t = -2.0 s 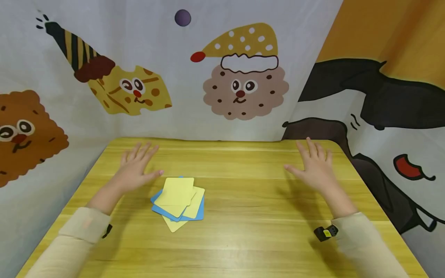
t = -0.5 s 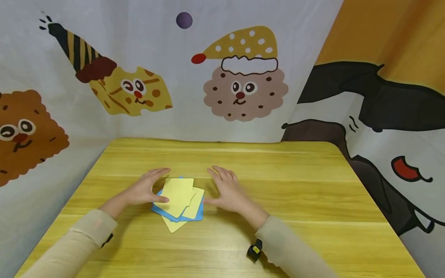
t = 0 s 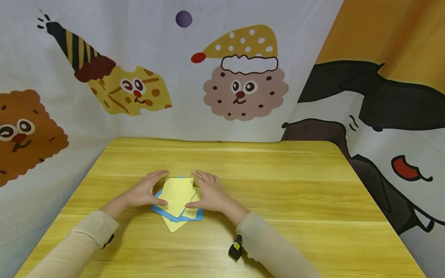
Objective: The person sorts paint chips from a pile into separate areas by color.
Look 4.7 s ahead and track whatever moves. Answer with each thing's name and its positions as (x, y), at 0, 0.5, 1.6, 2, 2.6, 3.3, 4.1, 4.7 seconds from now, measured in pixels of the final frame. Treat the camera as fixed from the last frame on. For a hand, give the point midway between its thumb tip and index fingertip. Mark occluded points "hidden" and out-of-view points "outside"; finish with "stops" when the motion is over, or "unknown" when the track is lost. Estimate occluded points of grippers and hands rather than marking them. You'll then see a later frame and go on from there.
yellow paint chip: (177, 192) (178, 191) (178, 191) (187, 189) (208, 187) (236, 185) (247, 178) (246, 179)
left hand: (168, 188) (172, 191) (174, 192) (182, 190) (203, 188) (230, 187) (243, 179) (242, 180)
right hand: (188, 190) (185, 191) (188, 192) (197, 191) (218, 189) (245, 187) (256, 180) (254, 180)

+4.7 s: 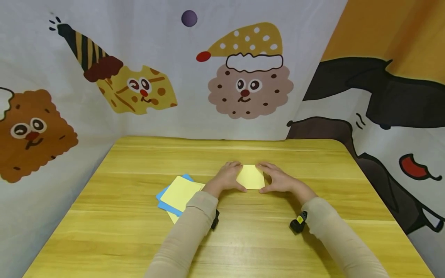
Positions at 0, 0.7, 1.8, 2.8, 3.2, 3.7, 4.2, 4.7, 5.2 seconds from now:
left hand: (246, 178) (246, 178) (235, 177) (199, 180) (187, 184) (177, 191) (178, 193) stops
right hand: (259, 178) (259, 178) (251, 179) (223, 183) (210, 186) (195, 194) (190, 197) stops

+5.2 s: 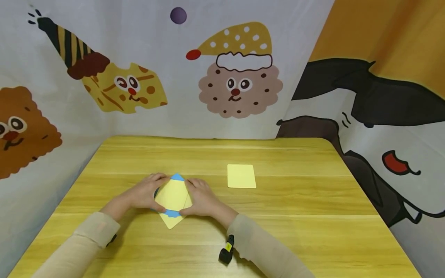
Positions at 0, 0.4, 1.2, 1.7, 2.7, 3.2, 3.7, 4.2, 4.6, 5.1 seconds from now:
yellow paint chip: (172, 195) (172, 193) (189, 191) (203, 191) (239, 185) (242, 177) stops
left hand: (169, 194) (168, 192) (184, 191) (197, 192) (233, 184) (237, 177) (237, 176) (237, 175) (238, 175) (236, 178)
right hand: (182, 197) (183, 195) (201, 192) (215, 192) (252, 186) (254, 178) (254, 177) (254, 177) (255, 177) (252, 179)

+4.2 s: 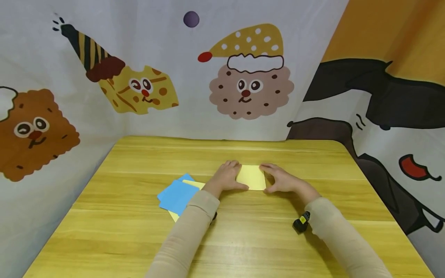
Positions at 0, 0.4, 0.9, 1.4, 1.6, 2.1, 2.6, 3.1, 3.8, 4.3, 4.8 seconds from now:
left hand: (246, 177) (248, 176) (246, 179) (233, 184) (226, 185) (205, 190) (185, 193) (177, 194) stops
right hand: (263, 179) (264, 178) (262, 180) (251, 185) (245, 186) (227, 187) (204, 193) (189, 197) (187, 201) (189, 201) (194, 199)

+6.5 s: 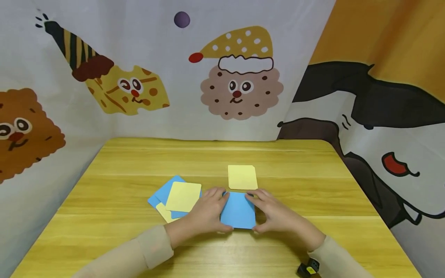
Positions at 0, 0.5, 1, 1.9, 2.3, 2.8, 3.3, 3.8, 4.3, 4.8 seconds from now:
blue paint chip: (238, 210) (247, 213) (248, 213) (254, 213) stops
left hand: (232, 212) (240, 216) (241, 216) (233, 206) (221, 199) (196, 196) (179, 196) stops
right hand: (249, 213) (257, 215) (258, 215) (253, 207) (239, 200) (223, 196) (204, 197) (194, 199) stops

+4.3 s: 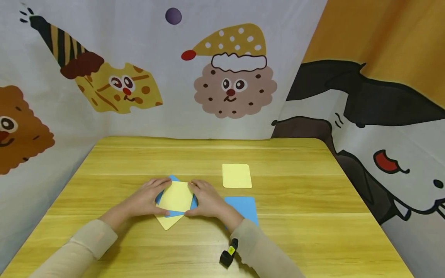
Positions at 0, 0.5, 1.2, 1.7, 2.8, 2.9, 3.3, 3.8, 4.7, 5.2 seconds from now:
yellow paint chip: (177, 196) (178, 198) (178, 200) (179, 203) (184, 206) (187, 206) (199, 205) (218, 201) (235, 181) (236, 175)
left hand: (171, 197) (172, 198) (170, 198) (172, 202) (177, 206) (179, 206) (192, 205) (211, 200) (230, 180) (232, 175)
right hand: (186, 199) (187, 199) (188, 200) (187, 202) (192, 205) (194, 205) (208, 204) (227, 199) (246, 180) (247, 175)

